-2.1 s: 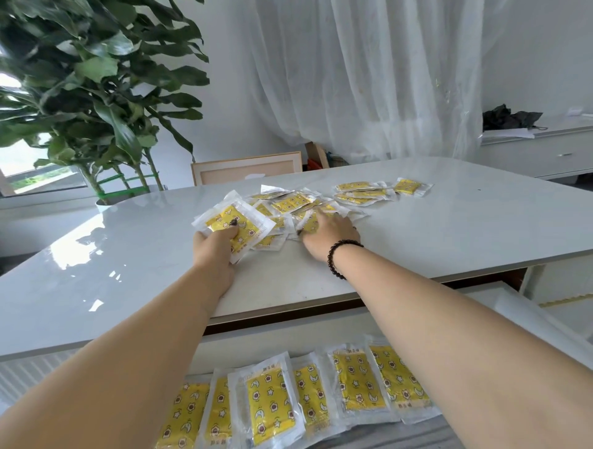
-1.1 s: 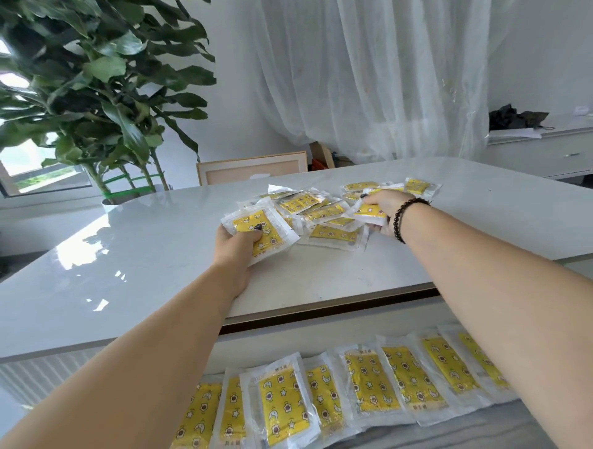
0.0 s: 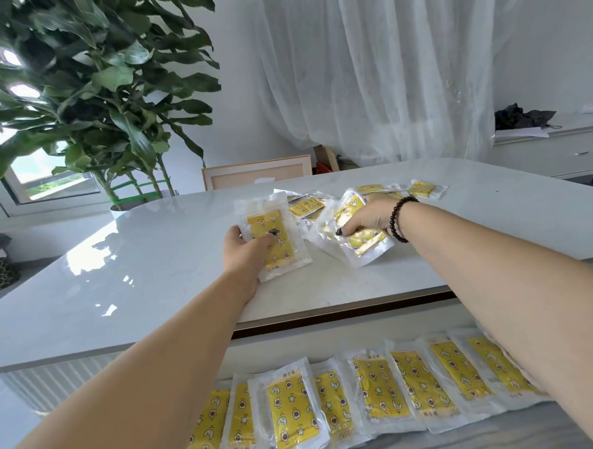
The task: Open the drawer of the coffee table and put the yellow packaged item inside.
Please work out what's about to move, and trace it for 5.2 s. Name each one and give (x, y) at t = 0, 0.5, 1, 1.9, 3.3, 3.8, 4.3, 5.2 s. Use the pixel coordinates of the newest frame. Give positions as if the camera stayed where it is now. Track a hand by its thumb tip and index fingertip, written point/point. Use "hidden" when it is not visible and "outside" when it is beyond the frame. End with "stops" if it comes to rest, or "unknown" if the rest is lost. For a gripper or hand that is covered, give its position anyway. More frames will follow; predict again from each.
stack of yellow packets: (271, 238) (274, 228) (273, 238) (254, 334) (284, 403) (302, 408) (342, 383) (415, 356)
stack of yellow packets: (358, 228) (340, 219) (353, 228) (349, 313) (345, 380) (349, 380) (347, 380) (343, 381)
left hand: (274, 238)/(261, 230) (282, 229)/(265, 216) (277, 233)/(258, 223) (251, 352)/(237, 326) (291, 401)/(276, 381) (312, 431)/(300, 403) (369, 395)/(353, 372) (419, 363)/(406, 369)
right hand: (335, 235)/(354, 217) (320, 221)/(348, 201) (337, 215)/(367, 201) (322, 320)/(358, 283) (338, 360)/(365, 351) (343, 363)/(346, 368) (388, 357)/(388, 376) (425, 330)/(432, 312)

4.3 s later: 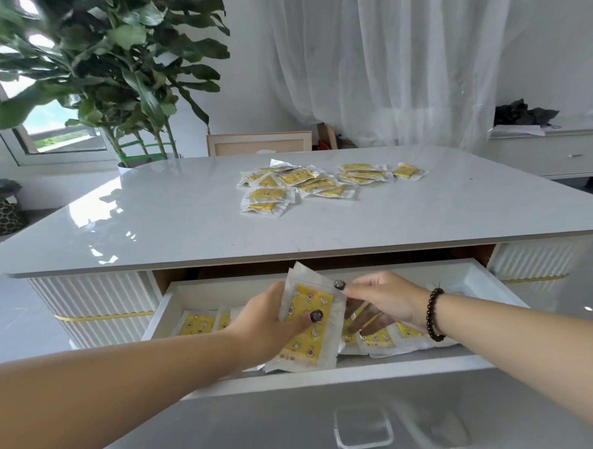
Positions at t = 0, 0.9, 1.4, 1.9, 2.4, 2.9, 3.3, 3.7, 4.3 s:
stack of yellow packets: (308, 321) (375, 311) (379, 323) stops
yellow packet: (407, 171) (407, 171) (407, 171) (407, 171) (407, 171) (407, 171) (407, 171) (396, 169) (380, 166)
left hand: (317, 312)/(309, 299) (367, 305)/(358, 310) (366, 344)/(357, 317) (375, 348)/(368, 337) (357, 326)/(357, 315) (331, 273)/(338, 262) (289, 206)/(298, 199) (279, 172)/(271, 165) (298, 171)/(288, 164)
right hand: (337, 290)/(337, 307) (379, 283)/(389, 272) (378, 293)/(386, 284) (402, 302)/(394, 289) (409, 291)/(399, 284) (379, 235)/(367, 235) (373, 203)/(360, 206) (374, 167)/(384, 165) (336, 170)/(351, 165)

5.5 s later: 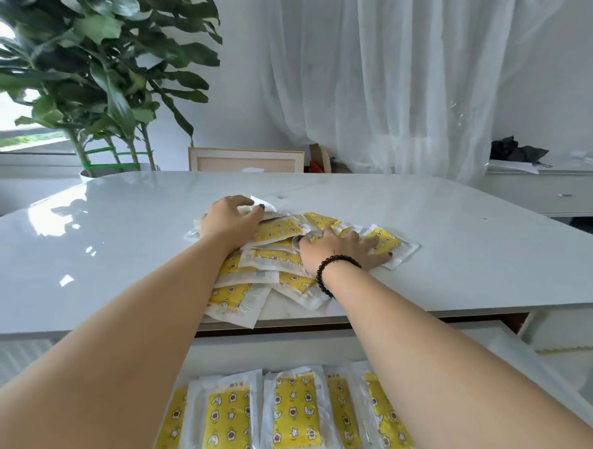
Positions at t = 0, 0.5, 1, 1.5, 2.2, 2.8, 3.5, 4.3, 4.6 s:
stack of yellow packets: (236, 282) (238, 284) (239, 287) (238, 290) (251, 313) (321, 332) (332, 341) (277, 374) (302, 389)
pile of yellow packets: (292, 243) (267, 231) hidden hidden hidden hidden hidden hidden hidden
left hand: (261, 205)/(257, 203) (221, 228)/(234, 223) (241, 340)/(238, 268) (191, 287)/(213, 286) (172, 307)/(193, 312) (227, 397)/(257, 385) outside/(359, 431) (240, 345)/(275, 384) outside/(292, 395)
right hand: (307, 239)/(331, 230) (294, 245)/(306, 234) (307, 342)/(312, 319) (324, 349)/(334, 310) (272, 413)/(276, 323) (352, 347)/(354, 324) (384, 313)/(409, 354) (353, 377)/(389, 444) (370, 351)/(379, 403)

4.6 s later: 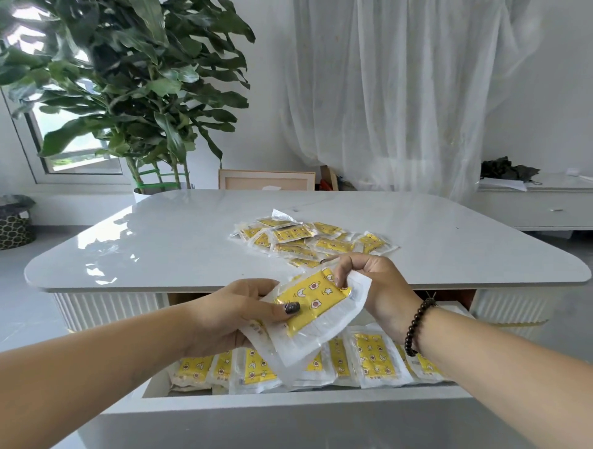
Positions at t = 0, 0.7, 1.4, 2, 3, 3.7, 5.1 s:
stack of yellow packets: (309, 307) (287, 329) (277, 237) (281, 238) (265, 232) (268, 233) (286, 237)
yellow packet: (371, 243) (371, 243) (371, 243) hidden (353, 260) (376, 246) (317, 240)
left hand: (293, 319)/(303, 304) (294, 325)/(303, 313) (282, 235)/(276, 231) (283, 239)/(281, 230) (265, 230)/(261, 226) (269, 230)/(265, 225) (297, 236)/(304, 239)
right hand: (342, 285)/(339, 292) (303, 303)/(300, 290) (319, 244)/(339, 234) (332, 256)/(332, 239) (331, 262)/(349, 245) (368, 242)/(385, 243) (303, 230)/(311, 234)

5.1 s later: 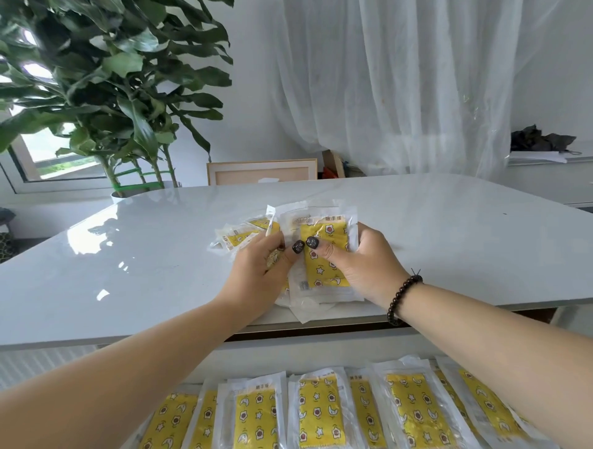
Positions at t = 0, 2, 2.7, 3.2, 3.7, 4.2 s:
stack of yellow packets: (281, 248) (58, 388) (114, 405) (296, 402) (376, 400) (373, 423)
yellow packet: (326, 253) (174, 421) (180, 420) stops
left hand: (296, 245)/(306, 249) (66, 379)/(88, 350) (100, 397)/(122, 343) (236, 386)/(240, 335) (279, 410)/(307, 404) (285, 394)/(314, 390)
right hand: (304, 238)/(316, 241) (185, 406)/(189, 409) (183, 348)/(167, 380) (297, 398)/(313, 363) (381, 403)/(400, 382) (380, 397)/(402, 393)

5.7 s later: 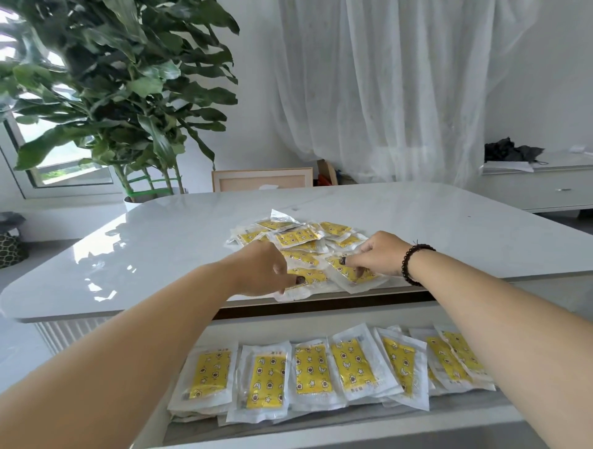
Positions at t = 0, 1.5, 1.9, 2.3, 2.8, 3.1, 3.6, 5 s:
stack of yellow packets: (352, 270) (318, 240) (309, 242) (289, 240) (256, 240) (245, 238) (258, 243) (267, 258)
bunch of yellow packets: hidden hidden hidden hidden (304, 250) (300, 246) (307, 217) (286, 235)
left hand: (299, 278)/(282, 289) (290, 234)/(305, 233) (306, 256)/(306, 241) (286, 252)/(282, 241) (256, 246)/(247, 239) (243, 245)/(213, 231) (251, 247)/(252, 226) (250, 239)/(264, 241)
right hand: (346, 264)/(359, 276) (324, 242)/(335, 235) (315, 243)/(330, 236) (320, 233)/(322, 230) (289, 259)/(308, 244) (303, 255)/(306, 248) (330, 215)/(326, 219) (308, 237)/(293, 225)

